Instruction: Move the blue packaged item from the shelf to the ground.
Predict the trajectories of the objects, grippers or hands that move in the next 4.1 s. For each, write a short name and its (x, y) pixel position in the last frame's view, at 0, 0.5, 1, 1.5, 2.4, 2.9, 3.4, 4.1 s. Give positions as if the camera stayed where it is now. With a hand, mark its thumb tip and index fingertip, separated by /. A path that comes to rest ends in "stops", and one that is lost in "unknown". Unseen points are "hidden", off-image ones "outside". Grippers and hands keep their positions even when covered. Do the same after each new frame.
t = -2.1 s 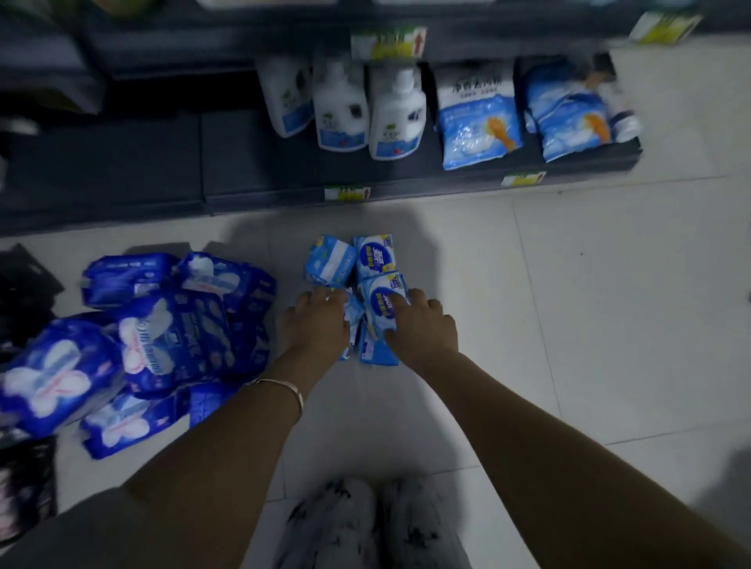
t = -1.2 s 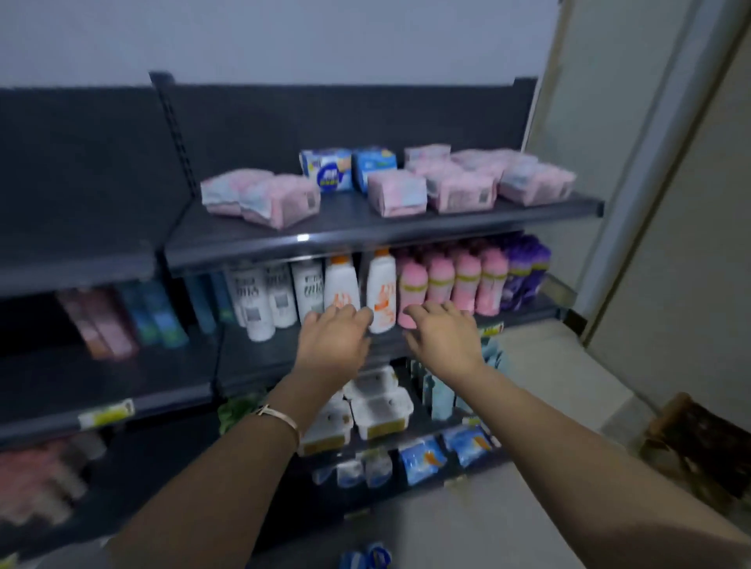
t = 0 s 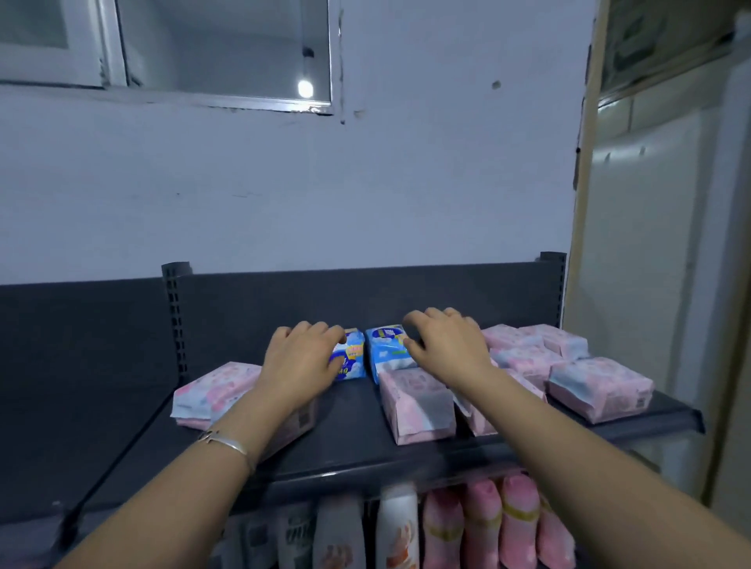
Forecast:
light blue sanitary pad pack: (349, 355) (342, 361) (342, 361) (339, 310) (336, 429) outside outside outside
light blue sanitary pad pack: (390, 350) (392, 354) (385, 357) (386, 298) (418, 399) outside outside outside
left hand: (343, 347)/(344, 330) (365, 349)/(358, 313) (344, 375)/(349, 328) (351, 320)/(328, 269) (347, 407)/(320, 362) outside outside outside
right hand: (408, 335)/(409, 324) (379, 334)/(398, 336) (369, 353)/(389, 332) (376, 305)/(405, 268) (408, 410)/(448, 347) outside outside outside

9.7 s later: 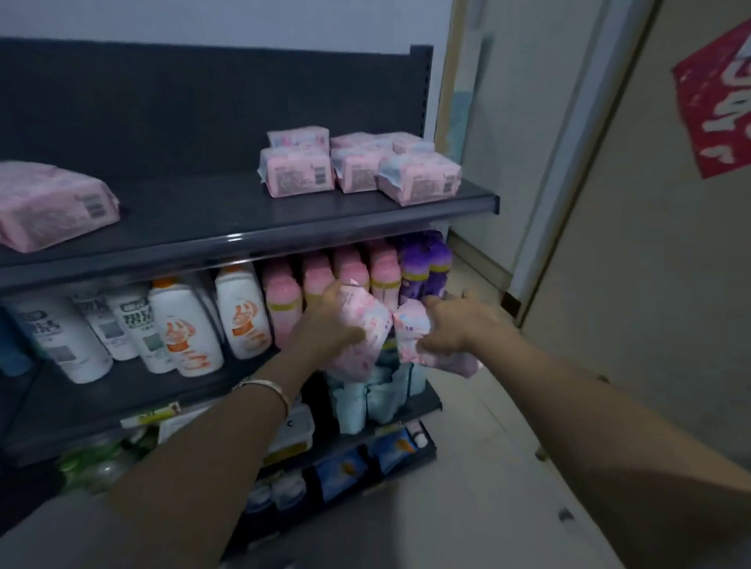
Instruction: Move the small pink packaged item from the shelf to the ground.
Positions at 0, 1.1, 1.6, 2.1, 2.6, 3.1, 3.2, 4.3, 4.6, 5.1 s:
small pink pack: (361, 328) (373, 550) stops
small pink pack: (428, 337) (400, 540) (404, 543) stops
small pink pack: (23, 176) (23, 176) (23, 176) (23, 176) (23, 176) (23, 176) (23, 176) (23, 176) (23, 176) outside
left hand: (369, 335)/(346, 283) (372, 568)/(358, 540) (375, 562)/(372, 530) (379, 535)/(379, 523) (406, 432)/(404, 423) (402, 283)/(401, 265) (398, 266)/(395, 241) outside outside outside
right hand: (415, 345)/(429, 312) (407, 549)/(406, 520) (409, 559)/(401, 530) (412, 535)/(408, 519) (422, 432)/(425, 419) (433, 284)/(430, 269) (427, 262)/(422, 243) (29, 131)/(4, 104) outside outside

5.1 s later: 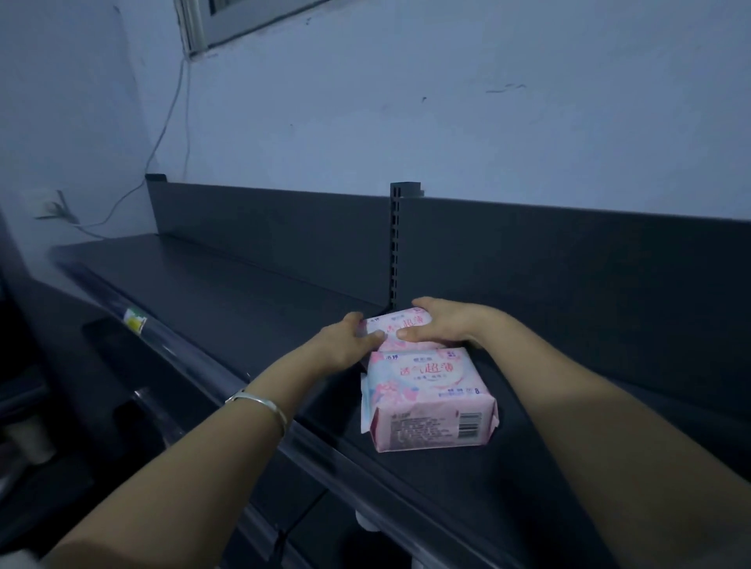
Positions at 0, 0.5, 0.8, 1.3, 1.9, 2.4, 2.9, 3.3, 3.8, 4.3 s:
small pink pack: (428, 399) (428, 399) (428, 399) (445, 414) (499, 487) hidden hidden hidden hidden outside
small pink pack: (399, 328) (413, 324) (443, 314) (490, 331) (654, 401) hidden hidden hidden hidden outside
left hand: (384, 329)/(362, 311) (401, 332)/(405, 300) (421, 329)/(408, 305) (465, 413)/(435, 368) (524, 484)/(525, 353) unknown
right hand: (396, 336)/(412, 305) (421, 341)/(414, 275) (446, 330)/(457, 275) (492, 346)/(517, 310) (652, 447)/(723, 376) unknown

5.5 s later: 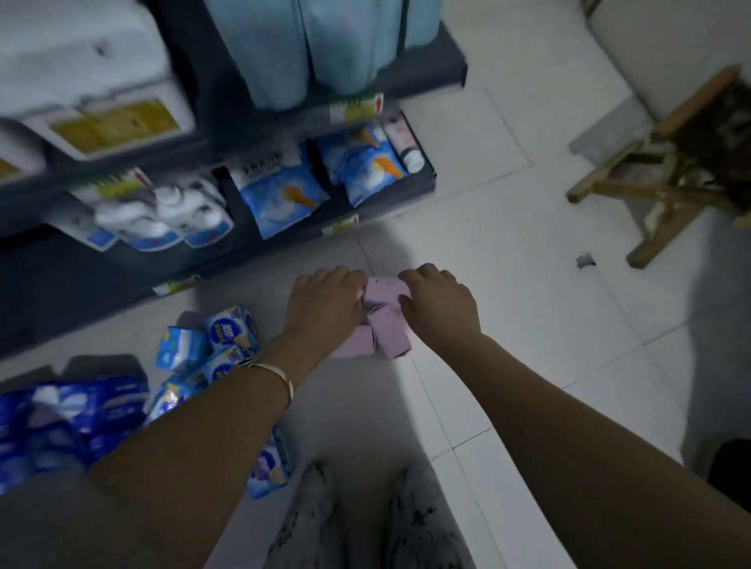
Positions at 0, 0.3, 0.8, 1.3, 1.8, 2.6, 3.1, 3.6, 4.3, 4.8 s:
left hand: (357, 292)/(362, 273) (364, 48)/(385, 19) unknown
right hand: (403, 294)/(403, 274) (482, 67)/(476, 37) unknown

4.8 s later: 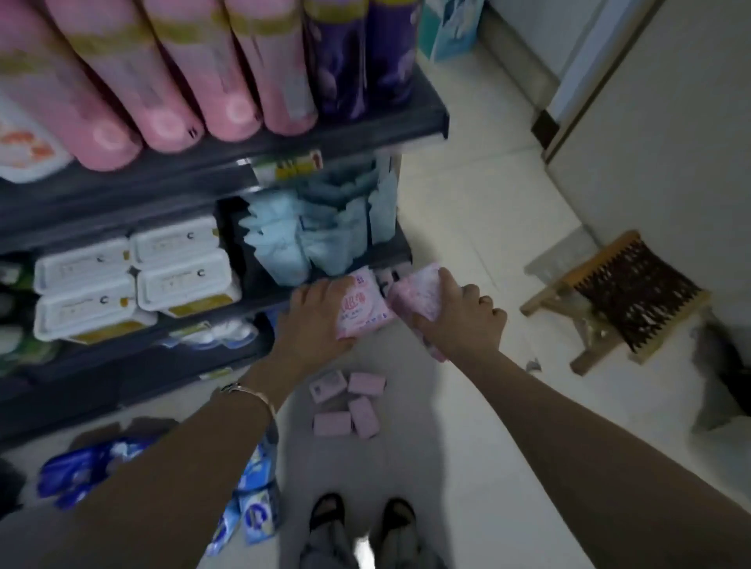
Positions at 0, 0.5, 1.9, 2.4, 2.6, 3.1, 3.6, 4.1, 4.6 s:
small pink pack: (358, 305) (358, 412) (339, 403) (339, 403) hidden hidden hidden hidden hidden
small pink pack: (420, 302) (400, 410) (376, 409) (376, 409) hidden hidden hidden hidden hidden
left hand: (358, 339)/(344, 275) (355, 432)/(352, 393) (334, 333)/(339, 324) (226, 38)/outside outside unknown
right hand: (408, 311)/(446, 268) (390, 414)/(415, 393) (367, 349)/(371, 330) (350, 51)/outside outside unknown

